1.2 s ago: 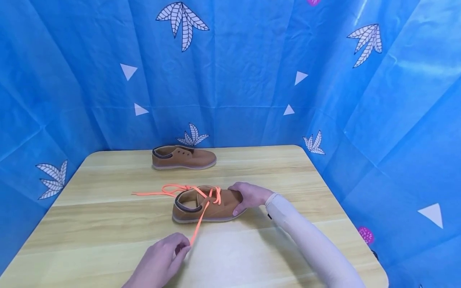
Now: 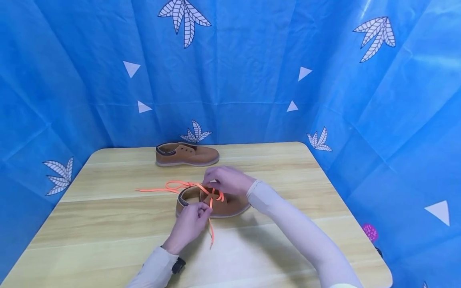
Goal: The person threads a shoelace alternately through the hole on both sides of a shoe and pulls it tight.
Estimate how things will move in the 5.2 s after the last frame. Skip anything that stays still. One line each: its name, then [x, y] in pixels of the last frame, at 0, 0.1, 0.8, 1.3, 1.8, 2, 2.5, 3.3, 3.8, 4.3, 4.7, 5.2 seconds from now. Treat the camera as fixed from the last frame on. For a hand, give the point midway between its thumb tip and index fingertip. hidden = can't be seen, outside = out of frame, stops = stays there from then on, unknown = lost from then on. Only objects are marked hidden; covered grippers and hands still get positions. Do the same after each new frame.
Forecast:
left hand: [208, 211] [208, 214] [191, 229] [190, 216] [181, 191] [184, 185] [206, 186] [206, 185] [206, 184] [206, 179] [205, 178] [198, 172]
right hand: [202, 188] [204, 190] [195, 188] [190, 188] [186, 169] [189, 161] [202, 162] [211, 189] [209, 189] [209, 188] [223, 187] [230, 199]

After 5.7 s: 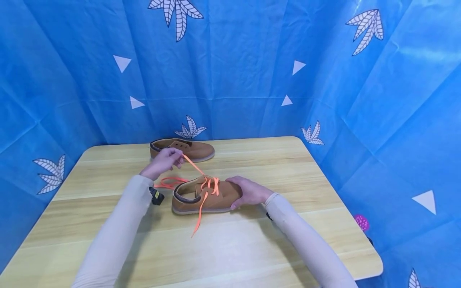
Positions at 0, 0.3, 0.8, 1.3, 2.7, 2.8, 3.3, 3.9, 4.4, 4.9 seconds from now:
orange shoelace: [212, 185] [212, 185] [212, 186] [213, 187] [215, 185] [216, 185] [215, 184] [208, 174] stops
left hand: [179, 155] [175, 150] [171, 149] [174, 148] [198, 174] [200, 176] [199, 173] [180, 174] [159, 163] [136, 155]

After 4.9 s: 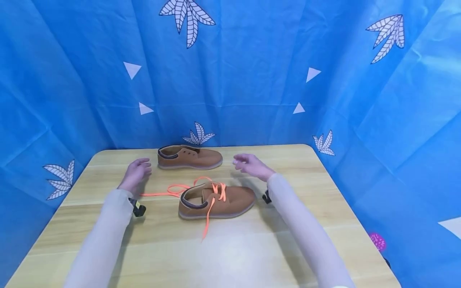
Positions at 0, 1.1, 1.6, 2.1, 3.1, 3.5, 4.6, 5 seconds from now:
brown leather shoe: [215, 203] [215, 203] [215, 203] [215, 203] [214, 195] [211, 188] [212, 173] [212, 173]
brown leather shoe: [189, 158] [190, 159] [192, 145] [206, 168] [220, 225] [216, 217] [214, 203] [216, 209]
left hand: [144, 161] [154, 153] [158, 145] [164, 172] [183, 235] [180, 220] [181, 210] [181, 217]
right hand: [230, 161] [217, 156] [224, 147] [241, 170] [252, 226] [247, 221] [244, 204] [246, 209]

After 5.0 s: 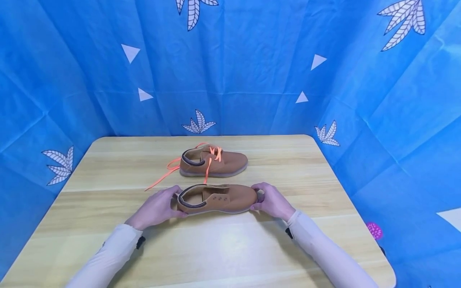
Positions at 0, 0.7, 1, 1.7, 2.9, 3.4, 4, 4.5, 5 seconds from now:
orange shoelace: [171, 168] [170, 168] [170, 167] [143, 155] [164, 127] [218, 190] [222, 214] [223, 213] [230, 216]
left hand: [182, 207] [165, 166] [163, 167] [134, 139] [169, 119] [215, 167] [208, 189] [182, 203] [157, 210]
right hand: [247, 200] [247, 199] [244, 198] [244, 199] [244, 199] [216, 172] [221, 191] [255, 189] [280, 200]

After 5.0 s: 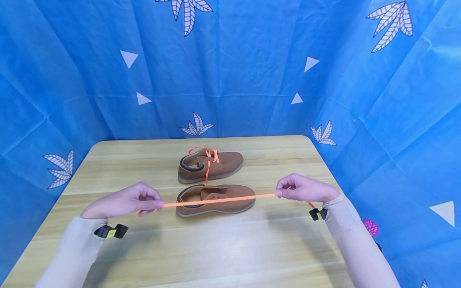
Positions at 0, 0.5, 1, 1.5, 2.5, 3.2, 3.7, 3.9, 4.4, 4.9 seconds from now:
orange shoelace: [218, 201] [220, 212] [223, 226] [229, 227] [225, 229] [225, 230] [224, 230] [224, 230] [224, 230] [225, 224]
left hand: [156, 210] [146, 213] [161, 215] [201, 217] [214, 204] [214, 202] [218, 202] stops
right hand: [276, 198] [285, 216] [276, 217] [204, 211] [219, 211] [223, 211] [220, 207] [219, 205] [219, 206] [221, 193]

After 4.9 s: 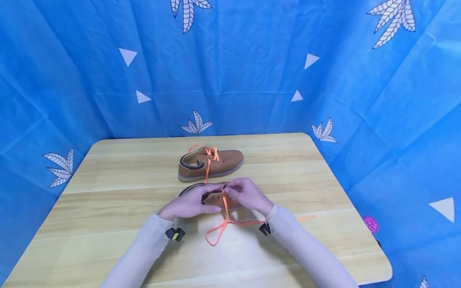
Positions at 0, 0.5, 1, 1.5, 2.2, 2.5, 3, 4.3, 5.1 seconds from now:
orange shoelace: [225, 222] [226, 223] [226, 223] [223, 212] [223, 201] [225, 195] [225, 198] [229, 202] [229, 201]
left hand: [221, 199] [220, 197] [215, 194] [214, 202] [214, 203] [214, 203] [212, 185] [215, 181] [215, 181]
right hand: [221, 191] [219, 196] [218, 191] [219, 172] [220, 138] [221, 124] [224, 145] [222, 189] [222, 189]

